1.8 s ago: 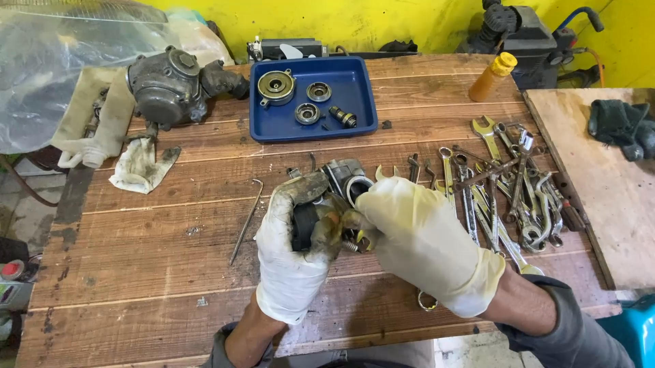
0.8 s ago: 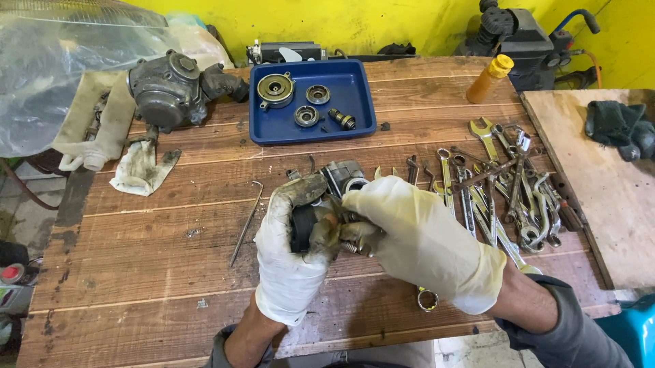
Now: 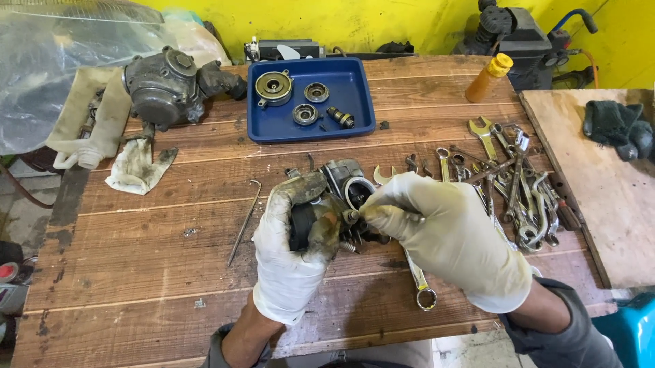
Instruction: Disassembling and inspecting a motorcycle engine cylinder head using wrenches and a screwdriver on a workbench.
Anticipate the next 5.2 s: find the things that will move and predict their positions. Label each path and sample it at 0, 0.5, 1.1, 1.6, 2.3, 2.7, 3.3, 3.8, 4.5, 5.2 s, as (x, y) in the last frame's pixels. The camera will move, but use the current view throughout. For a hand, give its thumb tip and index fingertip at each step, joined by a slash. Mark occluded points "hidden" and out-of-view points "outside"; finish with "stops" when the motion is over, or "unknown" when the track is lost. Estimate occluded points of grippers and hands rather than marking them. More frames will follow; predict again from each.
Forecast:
small open-end wrench: hidden hidden hidden (426, 204) (414, 192) hidden hidden hidden hidden (377, 245)
left hand: (323, 214)/(310, 186) (327, 213)/(316, 186) (327, 213)/(320, 185) (326, 213)/(314, 188) (328, 215)/(314, 193) (325, 217)/(304, 187) (330, 215)/(310, 190) (325, 218)/(299, 185) (330, 214)/(319, 190) (336, 216)/(323, 187)
right hand: (368, 214)/(366, 213) (349, 233)/(361, 214) (358, 225)/(353, 198) (395, 233)/(351, 217) (376, 203)/(354, 210) (409, 153)/(367, 192) (437, 223)/(406, 247) (387, 221)/(373, 207) (393, 242)/(342, 205) (372, 217)/(340, 206)

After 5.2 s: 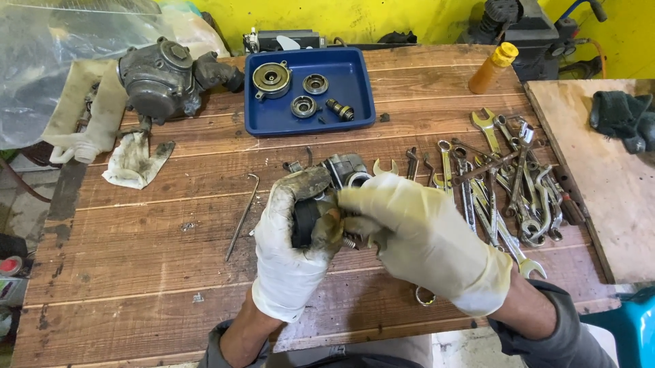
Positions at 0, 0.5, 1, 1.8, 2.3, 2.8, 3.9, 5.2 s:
motorcycle cylinder head: (342, 186) (343, 186) (339, 185) (351, 191) (340, 198) (342, 203) (329, 235) (380, 237)
intake manifold with black rubber collar: (309, 218) (308, 216) (304, 214) (316, 207) (291, 193) (287, 183) (306, 169) (360, 169)
small open-end wrench: (375, 241) (371, 250) (370, 256) (496, 221) (449, 186) (441, 192) (396, 231) (405, 198)
left hand: (333, 211)/(319, 182) (327, 206)/(315, 181) (319, 206)/(310, 180) (330, 199)/(320, 170) (311, 192)/(280, 165) (298, 169)/(280, 146) (307, 172)/(305, 130) (392, 191)/(354, 155)
right hand: (370, 212)/(337, 201) (376, 233)/(354, 220) (381, 230)/(359, 217) (441, 163)/(419, 155) (450, 184)/(439, 182) (431, 198)/(432, 181) (396, 241)/(381, 257) (417, 207)/(393, 214)

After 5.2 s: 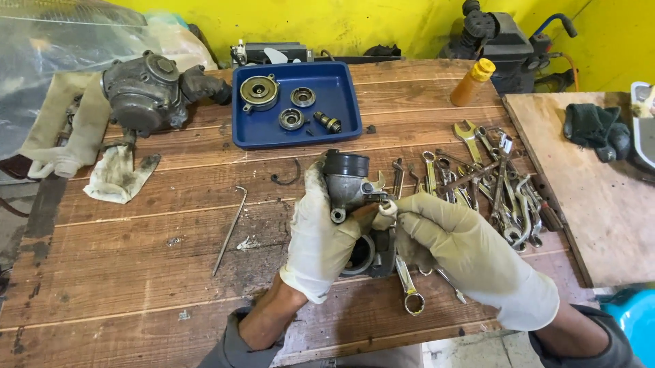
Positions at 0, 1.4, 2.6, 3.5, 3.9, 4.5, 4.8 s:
motorcycle cylinder head: (366, 248) (371, 250) (361, 249) (355, 236) (361, 239) stops
intake manifold with black rubber collar: (346, 182) (354, 187) (340, 182) (326, 168) (336, 166) stops
small open-end wrench: (390, 210) (382, 200) (370, 199) (409, 150) (359, 175) stops
metal bolt: (368, 188) (374, 195) (362, 193) (347, 175) (348, 175) (348, 166) (347, 167)
left hand: (378, 202)/(340, 168) (385, 216)/(357, 174) (376, 208)/(347, 170) (362, 190)/(325, 156) (367, 191)/(337, 160) (368, 188)/(332, 157) (357, 187)/(330, 150)
right hand: (402, 218)/(379, 226) (401, 218)/(389, 196) (391, 220)/(377, 195) (374, 168)/(409, 178) (379, 174)/(371, 178) (372, 173)/(368, 172) (372, 170)/(365, 169)

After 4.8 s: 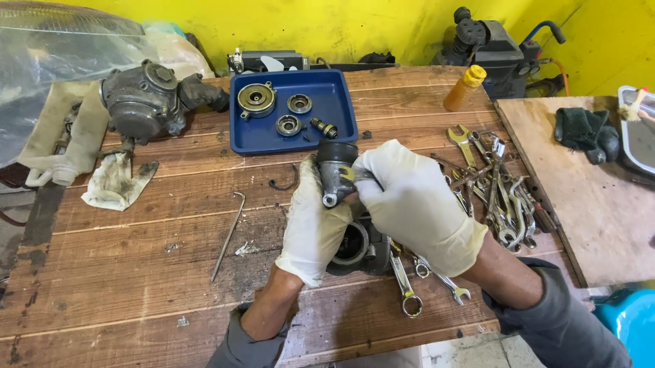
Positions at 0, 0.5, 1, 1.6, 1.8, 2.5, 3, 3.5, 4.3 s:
intake manifold with black rubber collar: (336, 169) (328, 168) stops
small open-end wrench: (356, 175) (353, 174) (342, 173) (346, 165) (342, 171) (346, 172) (351, 171) (343, 171) (346, 167)
left hand: (354, 191)/(328, 156) (365, 191)/(333, 160) (359, 190)/(322, 156) (354, 190)/(317, 152) (353, 188)/(318, 155) (359, 188)/(324, 156) (365, 186)/(330, 156) (370, 188)/(333, 151) (355, 176)/(316, 146)
right hand: (369, 175)/(362, 174) (367, 165)/(368, 181) (357, 164)/(355, 178) (356, 163)/(356, 172) (352, 166)/(350, 173) (357, 166)/(356, 174) (367, 166)/(366, 178) (354, 168)/(356, 176) (355, 163)/(355, 170)

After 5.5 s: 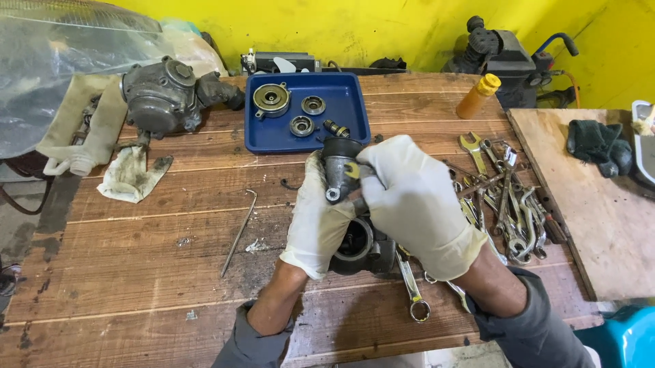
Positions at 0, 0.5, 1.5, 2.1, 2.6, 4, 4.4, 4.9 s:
small open-end wrench: (358, 171) (357, 167) (354, 163) (355, 166) (347, 164) (362, 149) (354, 154) (364, 127)
metal bolt: (348, 169) (348, 164) (345, 162) (345, 165) (337, 163) (353, 155) (344, 160) (346, 144)
right hand: (369, 167)/(363, 171) (369, 164)/(370, 173) (361, 165)/(367, 175) (362, 166)/(367, 172) (359, 164)/(362, 174) (358, 157)/(353, 153) (354, 164)/(350, 151) (341, 126)/(343, 131)

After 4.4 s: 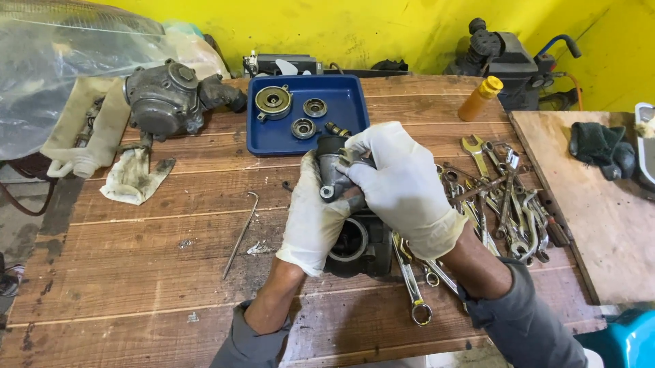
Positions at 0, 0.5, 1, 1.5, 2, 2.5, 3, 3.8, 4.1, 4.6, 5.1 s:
motorcycle cylinder head: (359, 243) (356, 240) (359, 236) (362, 235) (349, 230) (348, 231) (346, 230) (357, 263) (360, 270) (358, 227) (350, 213)
intake manifold with black rubber collar: (333, 165) (332, 164) (331, 167) (340, 168) (346, 122) (337, 95) (342, 100) stops
small open-end wrench: (356, 157) (366, 131) (359, 93) (337, 120) (346, 81) (354, 103) (361, 122) hidden hidden hidden hidden
metal bolt: (346, 164) (348, 147) (350, 131) (352, 117) (352, 117) (352, 117) (352, 117) (352, 117) (352, 117) hidden hidden
left hand: (371, 182)/(330, 143) (368, 190)/(334, 144) (380, 186)/(327, 150) (371, 195)/(325, 153) (371, 191)/(301, 134) (367, 199)/(311, 144) (333, 173)/(308, 144) (305, 208)/(288, 177) (311, 213)/(310, 187) (348, 286)/(342, 174) (357, 217)/(328, 183)
right hand: (356, 167)/(352, 154) (343, 130)/(345, 134) (342, 109)/(350, 107) (328, 172)/(333, 161) (336, 103)/(341, 106) (330, 111)/(333, 88) (341, 129)/(329, 114) (366, 307)/(354, 226) (373, 311)/(363, 234) (358, 239)/(353, 187) (332, 161)/(340, 166)

